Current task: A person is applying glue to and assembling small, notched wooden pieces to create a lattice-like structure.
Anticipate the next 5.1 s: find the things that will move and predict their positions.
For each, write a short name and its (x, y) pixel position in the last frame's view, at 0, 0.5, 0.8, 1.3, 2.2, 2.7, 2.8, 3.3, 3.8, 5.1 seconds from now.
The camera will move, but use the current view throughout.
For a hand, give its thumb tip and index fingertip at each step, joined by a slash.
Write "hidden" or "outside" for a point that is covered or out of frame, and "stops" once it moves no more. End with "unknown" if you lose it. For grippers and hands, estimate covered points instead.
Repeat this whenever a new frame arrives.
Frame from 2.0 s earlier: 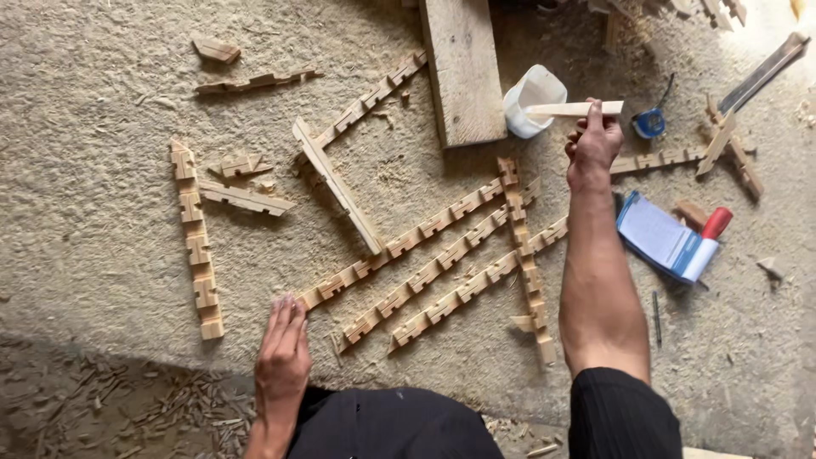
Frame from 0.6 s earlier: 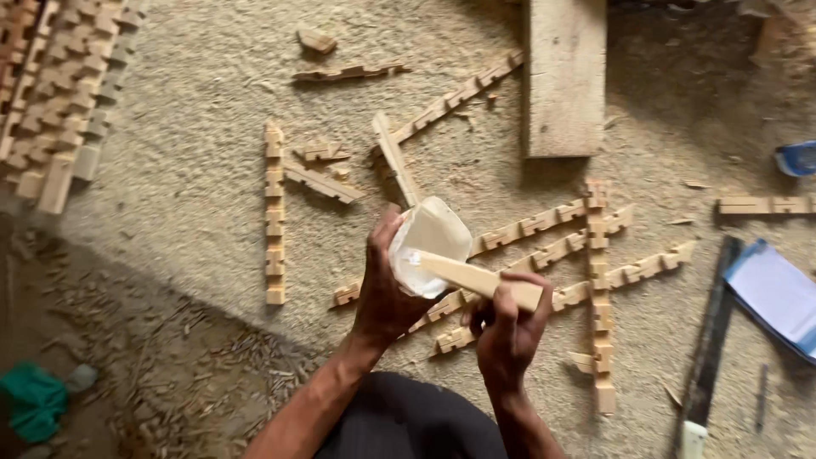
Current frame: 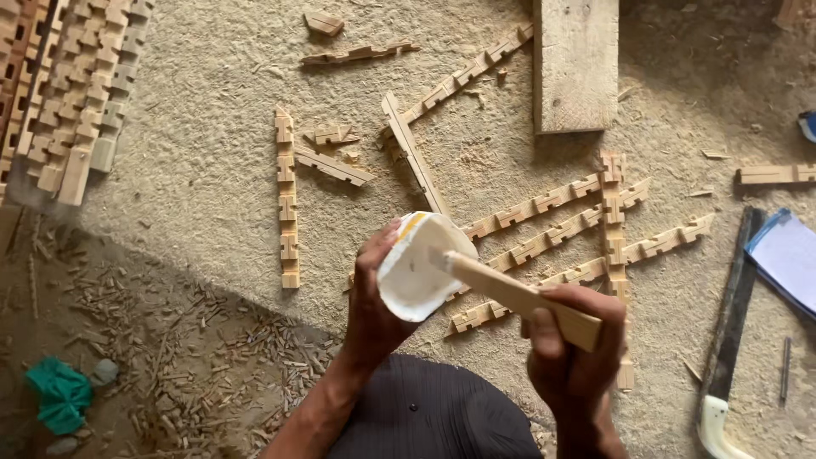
white plastic glue container: (425, 265) (430, 284) (402, 277) (273, 280) (293, 291) (296, 294) (294, 297) (300, 293) (320, 297) (327, 297)
flat wooden glue stick: (516, 297) (514, 327) (519, 307) (447, 287) (434, 296) (422, 289) (420, 296) (507, 317) (485, 331) (477, 341)
left hand: (452, 292)/(392, 237) (452, 324)/(397, 261) (434, 321)/(368, 250) (318, 304)/(229, 281) (329, 319)/(254, 289) (331, 325)/(256, 292) (332, 327)/(256, 292) (330, 326)/(260, 295) (348, 334)/(287, 295) (359, 331)/(297, 294)
right hand: (538, 315)/(548, 302) (535, 340)/(539, 326) (580, 328)/(579, 313) (483, 298)/(482, 285) (463, 310)/(464, 296) (449, 304)/(450, 291) (445, 306)/(445, 293) (544, 335)/(545, 326) (519, 353)/(518, 339) (505, 389)/(502, 376)

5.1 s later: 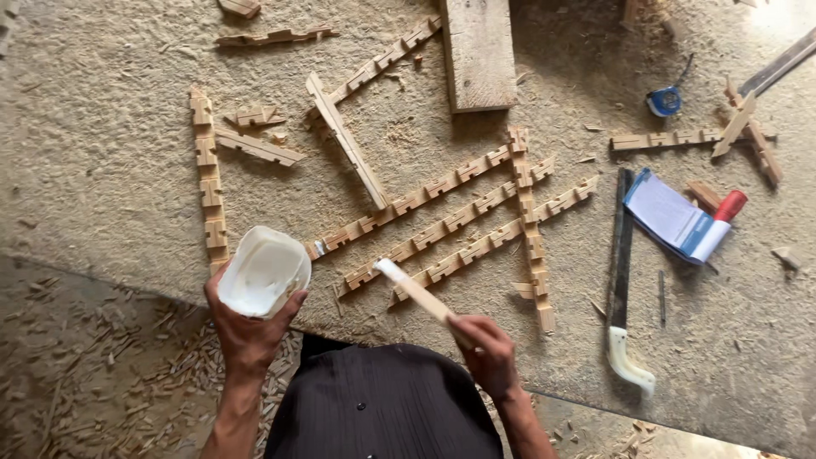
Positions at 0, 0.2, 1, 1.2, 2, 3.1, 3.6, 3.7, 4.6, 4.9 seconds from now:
white plastic glue container: (264, 272) (281, 270) (342, 292) (312, 282) (285, 277) (281, 276) (277, 277) (278, 277) (283, 279) (286, 278)
flat wooden glue stick: (420, 295) (469, 292) (395, 303) (441, 268) (387, 266) (436, 255) (380, 270) stops
left hand: (302, 294)/(231, 263) (312, 298)/(240, 261) (360, 320)/(312, 269) (343, 316)/(278, 261) (319, 310)/(250, 261) (315, 308)/(249, 265) (313, 309)/(243, 264) (312, 307)/(242, 264) (322, 311)/(253, 264) (321, 311)/(253, 262)
right hand: (450, 335)/(446, 322) (489, 323)/(491, 302) (431, 311)/(416, 298) (483, 285)/(465, 278) (418, 304)/(398, 290) (475, 276)/(472, 270) (413, 310)/(392, 293) stops

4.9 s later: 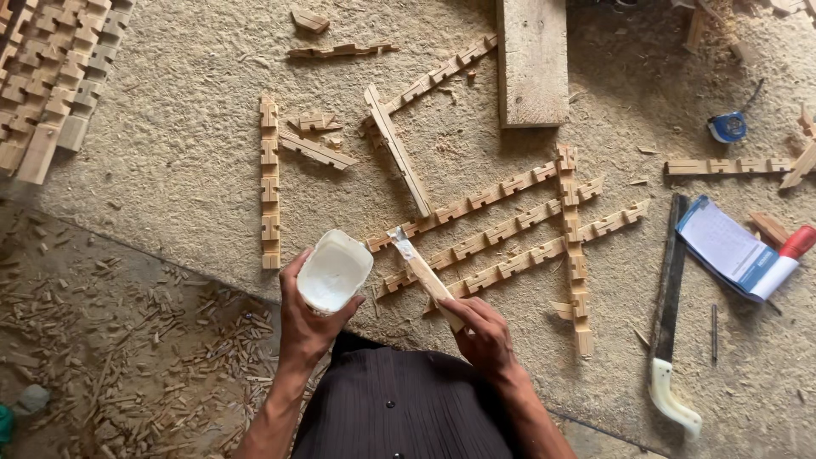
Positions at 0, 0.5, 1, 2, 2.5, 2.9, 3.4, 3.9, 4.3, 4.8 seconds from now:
white plastic glue container: (334, 272) (336, 272) (347, 271) (356, 279) (345, 280) (345, 280) (402, 323) (339, 287) (347, 291) (346, 290)
flat wooden glue stick: (425, 275) (435, 282) (512, 331) (481, 347) (468, 343) (479, 342) (446, 346) (457, 303) (455, 310) (464, 316)
left hand: (364, 306)/(305, 254) (367, 307)/(309, 257) (372, 305)/(320, 253) (379, 315)/(330, 260) (369, 315)/(318, 263) (367, 314)/(319, 263) (402, 345)/(390, 299) (363, 322)/(312, 266) stops
right hand: (456, 313)/(437, 298) (455, 310)/(440, 298) (545, 347)/(540, 345) (514, 360)/(508, 355) (490, 376)/(495, 357) (509, 363)/(504, 353) (465, 361)/(464, 350) (490, 328)/(486, 319) (475, 338)/(482, 318) (481, 349)/(487, 330)

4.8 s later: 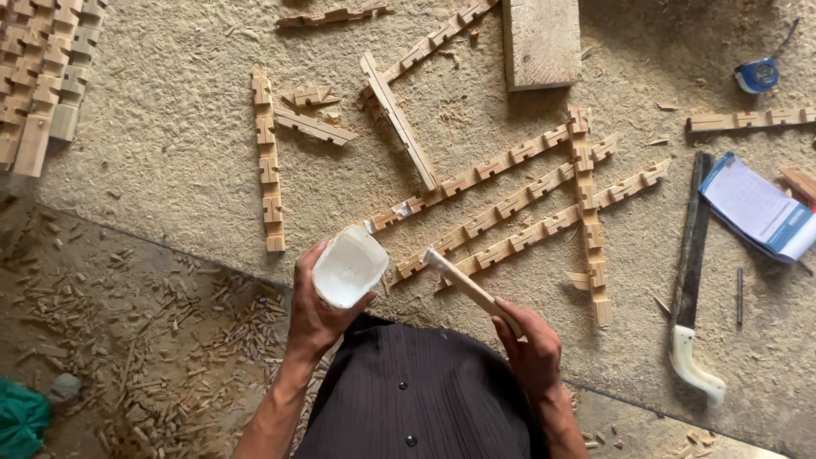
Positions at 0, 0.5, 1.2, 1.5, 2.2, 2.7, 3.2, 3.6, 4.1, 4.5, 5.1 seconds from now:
white plastic glue container: (349, 268) (356, 266) (360, 263) (366, 267) (426, 312) (462, 208) (478, 91) stops
flat wooden glue stick: (473, 289) (467, 289) (468, 287) (500, 287) (492, 327) (522, 236) (502, 117) stops
short notched wooden piece with angled ends: (315, 126) (315, 126) (315, 126) (315, 126) (315, 126) (315, 126) (315, 126) (329, 137) (384, 262) (398, 290) (365, 227)
left hand: (373, 300)/(319, 244) (378, 300)/(327, 242) (383, 297)/(336, 240) (386, 300)/(340, 242) (428, 355)/(424, 275) (425, 309)/(396, 215) (329, 136)/(339, 108) (346, 151)/(342, 131) (382, 250)/(375, 241) (392, 293)/(395, 270) (352, 210)/(343, 181)
right hand: (492, 322)/(497, 303) (487, 321)/(491, 303) (488, 323)/(494, 304) (538, 310)/(530, 304) (453, 353)/(472, 269) (458, 244)/(484, 177) (466, 135)/(526, 76) (508, 247)/(538, 216) (419, 296)/(420, 262) (405, 303)/(403, 291) (375, 263)/(384, 248)

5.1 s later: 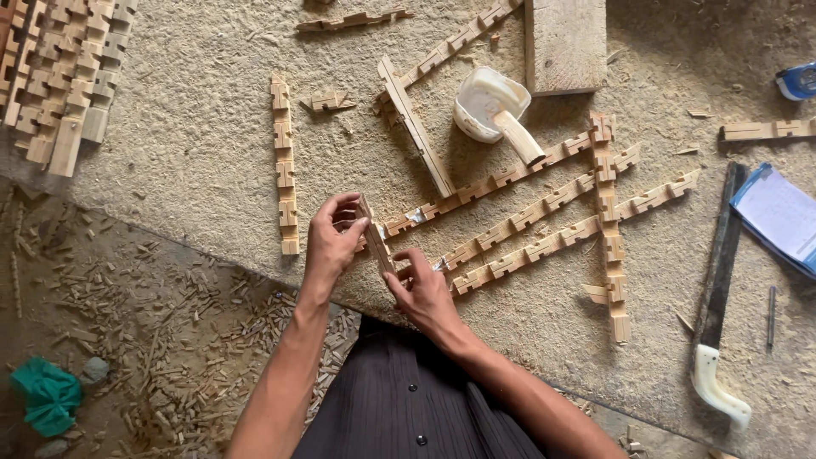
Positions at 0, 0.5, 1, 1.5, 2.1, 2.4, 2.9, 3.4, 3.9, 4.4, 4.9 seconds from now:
left hand: (364, 225)/(356, 196) (368, 219)/(363, 196) (400, 261)/(380, 209) (392, 277)/(385, 210) (396, 282)/(384, 214) (395, 280)/(384, 215) (395, 279)/(385, 219) (395, 280)/(387, 222) (393, 279)/(379, 214) (396, 282)/(381, 218) (391, 277)/(381, 217)
right hand: (385, 278)/(394, 262) (410, 287)/(409, 261) (433, 301)/(419, 272) (441, 284)/(423, 273) (433, 284)/(421, 272) (433, 283)/(422, 273) (433, 285)/(421, 273) (429, 284)/(421, 273) (434, 281)/(425, 268) (427, 276)/(420, 269) (416, 264)/(408, 256)

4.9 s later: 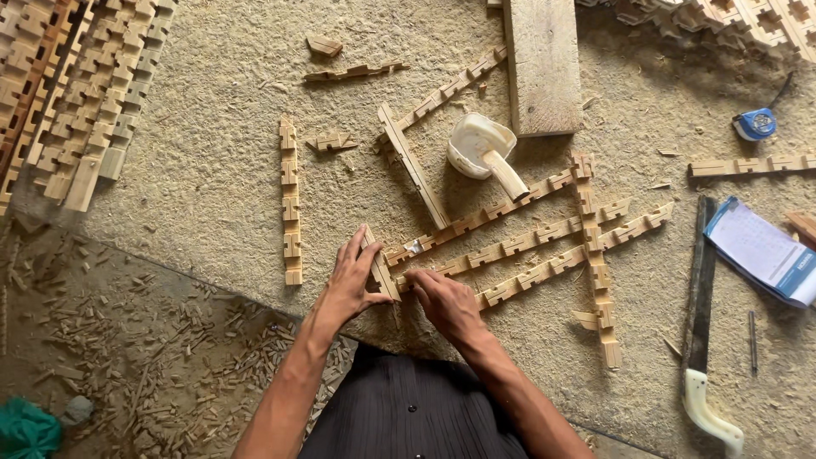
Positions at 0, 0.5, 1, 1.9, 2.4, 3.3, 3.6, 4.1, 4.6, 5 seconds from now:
left hand: (392, 302)/(383, 245) (395, 300)/(386, 242) (395, 298)/(391, 240) (405, 296)/(392, 242) (404, 294)/(390, 240) (397, 288)/(388, 239) (396, 288)/(388, 239) (397, 288)/(383, 240) (392, 289)/(385, 241) (395, 282)/(383, 240)
right hand: (417, 290)/(409, 281) (414, 291)/(406, 280) (418, 289)/(410, 281) (421, 290)/(414, 282) (427, 315)/(406, 295) (414, 332)/(403, 293) (415, 328)/(401, 291) (418, 319)/(401, 286) (414, 318)/(395, 288) (412, 270)/(393, 250)

